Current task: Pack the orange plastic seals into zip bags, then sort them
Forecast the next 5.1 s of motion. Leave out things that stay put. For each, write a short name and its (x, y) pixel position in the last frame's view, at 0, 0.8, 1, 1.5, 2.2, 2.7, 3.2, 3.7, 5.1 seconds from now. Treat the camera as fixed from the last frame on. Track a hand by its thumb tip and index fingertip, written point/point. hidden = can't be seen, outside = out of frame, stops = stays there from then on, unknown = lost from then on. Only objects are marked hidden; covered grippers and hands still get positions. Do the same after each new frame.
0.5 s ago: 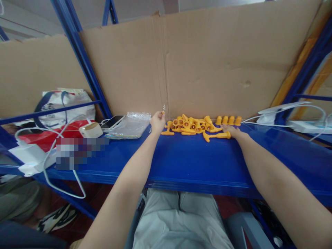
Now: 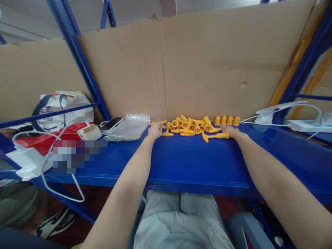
orange T-handle corkscrew: (168, 134) (168, 134) (168, 134) (170, 134) (167, 129) (174, 120) (182, 124) (184, 125) (169, 124)
orange plastic sleeve cap: (169, 126) (169, 126) (169, 126) (169, 125) (168, 121) (180, 113) (190, 124) (191, 124) (222, 115)
left hand: (160, 128)/(163, 125) (161, 130)/(161, 129) (161, 130)/(161, 129) (170, 132)/(168, 132) (168, 126)/(168, 129) (173, 120)/(175, 121) (185, 127)/(186, 128) (185, 130)/(186, 130) (171, 125)/(171, 125)
right hand: (221, 127)/(217, 126) (220, 127)/(217, 126) (221, 127)/(218, 126) (221, 127)/(218, 127) (222, 127)/(220, 129) (220, 116)/(217, 118) (188, 123)/(186, 126) (192, 128)/(191, 128) (218, 115)/(220, 114)

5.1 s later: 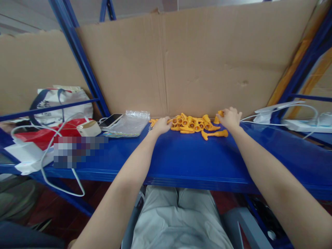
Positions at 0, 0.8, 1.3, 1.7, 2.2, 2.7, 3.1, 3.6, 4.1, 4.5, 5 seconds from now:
orange T-handle corkscrew: (169, 121) (165, 119) (165, 116) (164, 120) (162, 120) (162, 120) (162, 120) hidden hidden hidden hidden
orange T-handle corkscrew: (205, 136) (205, 136) (205, 136) (205, 136) (205, 136) (205, 136) (205, 136) (205, 136) (205, 136) (204, 135) (198, 125)
orange plastic sleeve cap: (221, 113) (229, 120) (228, 120) (229, 119) (229, 119) (229, 119) (229, 119) hidden hidden hidden hidden
orange plastic sleeve cap: (222, 133) (222, 133) (222, 133) (222, 133) (222, 133) (222, 133) (222, 133) (222, 133) (222, 133) (221, 135) (209, 125)
left hand: (170, 122)/(170, 123) (166, 119)/(168, 119) (165, 120)/(168, 119) (167, 123)/(167, 122) (167, 131)/(166, 125) (163, 129)/(165, 125) (159, 128)/(163, 126) (158, 128)/(163, 127) (160, 129)/(164, 127) (161, 130)/(164, 125) (173, 115)/(175, 114)
right hand: (217, 114)/(220, 113) (221, 126)/(222, 128) (220, 126)/(221, 126) (220, 125)/(223, 126) (221, 126)/(220, 126) unknown

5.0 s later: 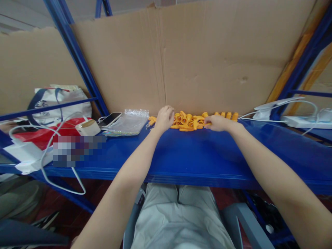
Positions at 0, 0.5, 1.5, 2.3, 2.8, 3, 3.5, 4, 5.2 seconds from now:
orange T-handle corkscrew: (197, 122) (188, 122) (187, 124) (178, 123) (178, 123) (178, 123) (177, 123) (171, 121) (168, 111)
orange plastic sleeve cap: (209, 122) (195, 121) (196, 122) (190, 118) (190, 119) (191, 118) (191, 119) (227, 115) (229, 117)
left hand: (172, 113)/(174, 112) (191, 125)/(190, 124) (191, 128)/(185, 131) (190, 116)/(186, 122) (188, 117)/(185, 123) (188, 117)/(186, 122) (186, 117)/(183, 122) (178, 114)/(175, 119) (172, 111)/(170, 113)
right hand: (205, 126)/(203, 127) (193, 124)/(192, 124) (197, 128)/(193, 127) (196, 115)/(191, 117) (193, 122)/(190, 120) (196, 118)/(191, 117) (194, 121)/(190, 118) (224, 116)/(227, 116) unknown

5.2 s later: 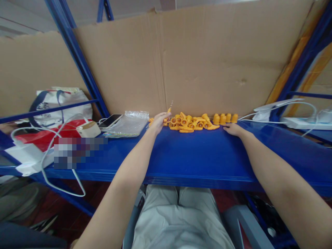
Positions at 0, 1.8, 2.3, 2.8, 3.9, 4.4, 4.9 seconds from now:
orange T-handle corkscrew: (168, 113) (161, 121) (161, 121) hidden hidden hidden hidden
orange T-handle corkscrew: (213, 127) (213, 127) (213, 127) (214, 123) (188, 118) stops
orange plastic sleeve cap: (205, 118) (205, 118) (205, 118) (211, 117) (201, 114) (197, 116) (195, 120)
left hand: (172, 113)/(170, 115) (161, 131)/(163, 125) (162, 130)/(164, 125) (164, 125)/(165, 121) (185, 123)/(190, 119) (187, 122)/(187, 122) (185, 123)/(186, 126)

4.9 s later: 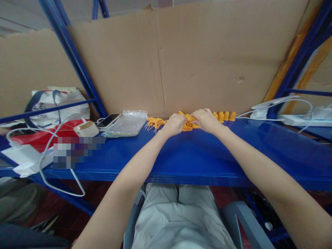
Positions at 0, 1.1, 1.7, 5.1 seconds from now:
orange T-handle corkscrew: (186, 119) (185, 121) (182, 122) (160, 120)
orange plastic sleeve cap: (193, 118) (191, 120) (191, 119) (227, 118)
left hand: (184, 122)/(185, 124) (184, 125)/(184, 128) (187, 122)/(185, 126) (159, 129)/(164, 123)
right hand: (192, 120)/(190, 119) (190, 124)/(189, 123) (191, 120)/(189, 118) (226, 125)/(224, 123)

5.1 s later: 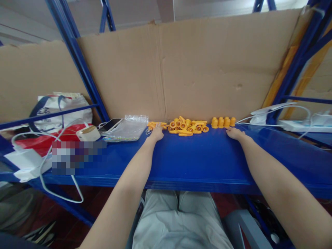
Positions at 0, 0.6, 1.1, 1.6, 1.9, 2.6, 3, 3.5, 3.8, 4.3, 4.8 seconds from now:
orange T-handle corkscrew: (171, 128) (173, 126) (170, 123) (176, 113) (191, 109) (186, 126) (187, 127) (186, 127) (183, 128) (170, 125) (170, 124)
orange plastic sleeve cap: (173, 124) (176, 122) (177, 123) (181, 117) (195, 120) (193, 127) (192, 127) (191, 126) (197, 123) (237, 129) (236, 124)
left hand: (160, 134)/(165, 128) (171, 128)/(174, 122) (170, 128)/(171, 128) (176, 117)/(177, 118) (193, 128)/(194, 125) (185, 128)/(188, 128) (188, 130)/(187, 131) (186, 130)/(186, 131) (182, 129)/(182, 130) (171, 126)/(171, 128) (171, 125)/(172, 123)

